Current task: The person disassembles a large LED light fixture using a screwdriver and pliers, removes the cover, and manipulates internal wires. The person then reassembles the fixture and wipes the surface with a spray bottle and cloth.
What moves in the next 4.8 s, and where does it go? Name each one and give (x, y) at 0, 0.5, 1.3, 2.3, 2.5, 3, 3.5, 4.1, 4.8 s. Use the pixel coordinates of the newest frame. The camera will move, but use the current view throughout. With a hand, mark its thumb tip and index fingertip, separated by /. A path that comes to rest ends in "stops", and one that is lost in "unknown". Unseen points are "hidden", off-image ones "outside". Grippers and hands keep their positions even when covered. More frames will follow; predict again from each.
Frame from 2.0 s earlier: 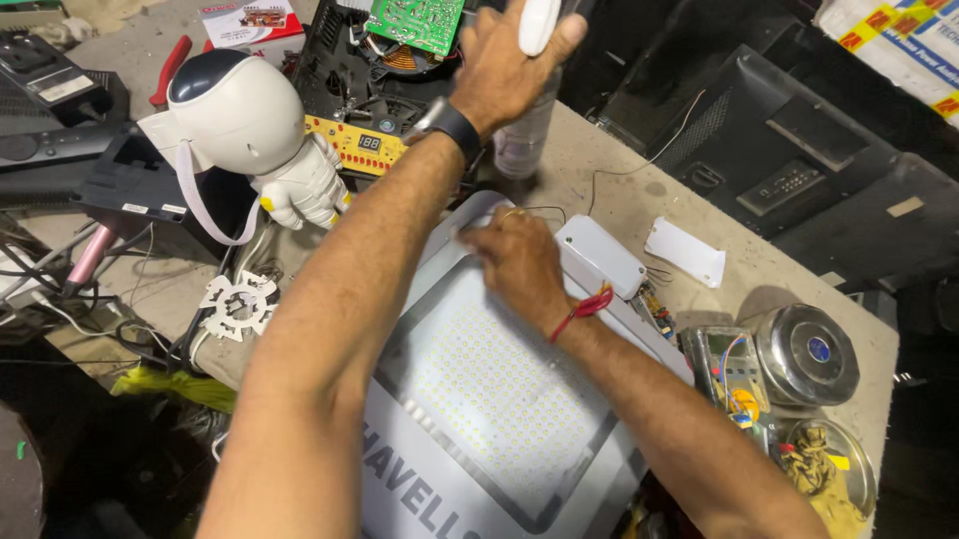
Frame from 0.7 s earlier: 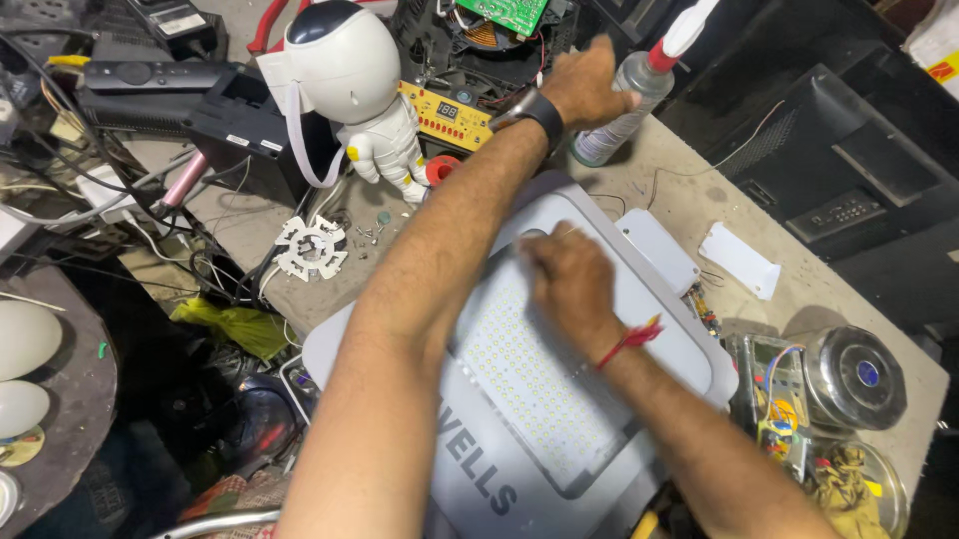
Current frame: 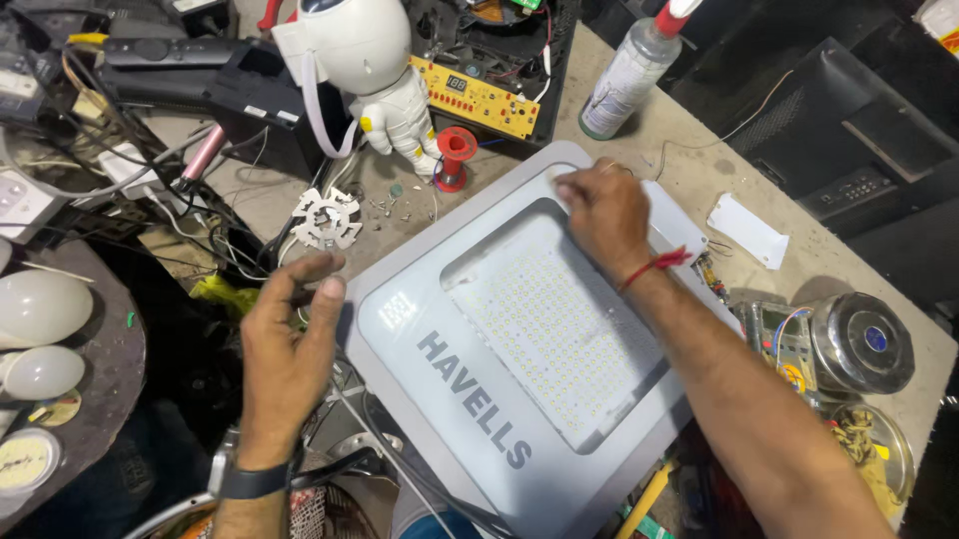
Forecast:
Havells LED floodlight: (536, 341) (544, 337) (548, 318) (550, 319) (546, 318) (503, 326) (489, 325) (505, 331) (504, 337)
small wad of wiping cloth: (556, 181) (457, 228) (388, 360) (551, 454) (422, 275) (681, 342) (694, 333) (585, 355) (637, 268)
left hand: (345, 279)/(341, 252) (307, 288)/(341, 298) (320, 268)/(328, 322) (322, 268)/(329, 322) (317, 269)/(328, 323) (303, 276)/(317, 322) (285, 283)/(308, 306) (302, 278)/(316, 322) (306, 283)/(321, 336)
right hand: (524, 219)/(510, 215) (464, 259)/(449, 249) (416, 368)/(400, 371) (572, 429)/(541, 427) (448, 285)/(445, 285) (668, 359)/(669, 355) (694, 367)/(694, 363) (604, 379)/(587, 360) (624, 297)/(614, 283)

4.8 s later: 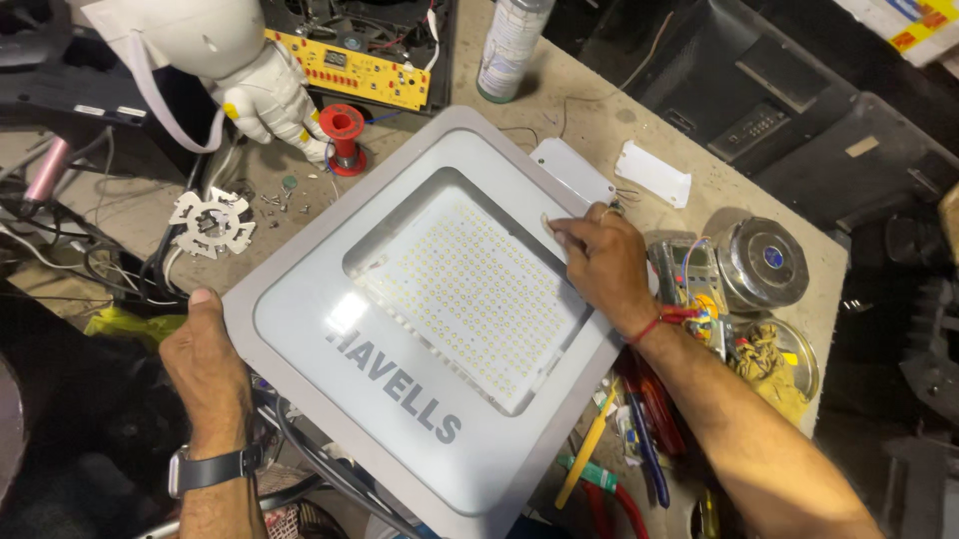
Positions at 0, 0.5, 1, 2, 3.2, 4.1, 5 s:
Havells LED floodlight: (435, 314) (439, 316) (445, 315) (445, 312) (454, 304) (453, 308) (455, 323)
small wad of wiping cloth: (548, 223) (600, 260) (474, 324) (470, 485) (480, 420) (378, 397) (430, 172)
left hand: (200, 292)/(230, 345) (203, 303)/(233, 351) (206, 294)/(236, 338) (194, 286)/(220, 341) (202, 279)/(224, 334) (209, 282)/(232, 337) (214, 294)/(251, 324)
right hand: (542, 254)/(529, 241) (598, 264)/(593, 254) (499, 314)/(493, 309) (516, 438)/(485, 441) (515, 398)/(501, 389) (458, 338)/(436, 326) (439, 194)/(431, 192)

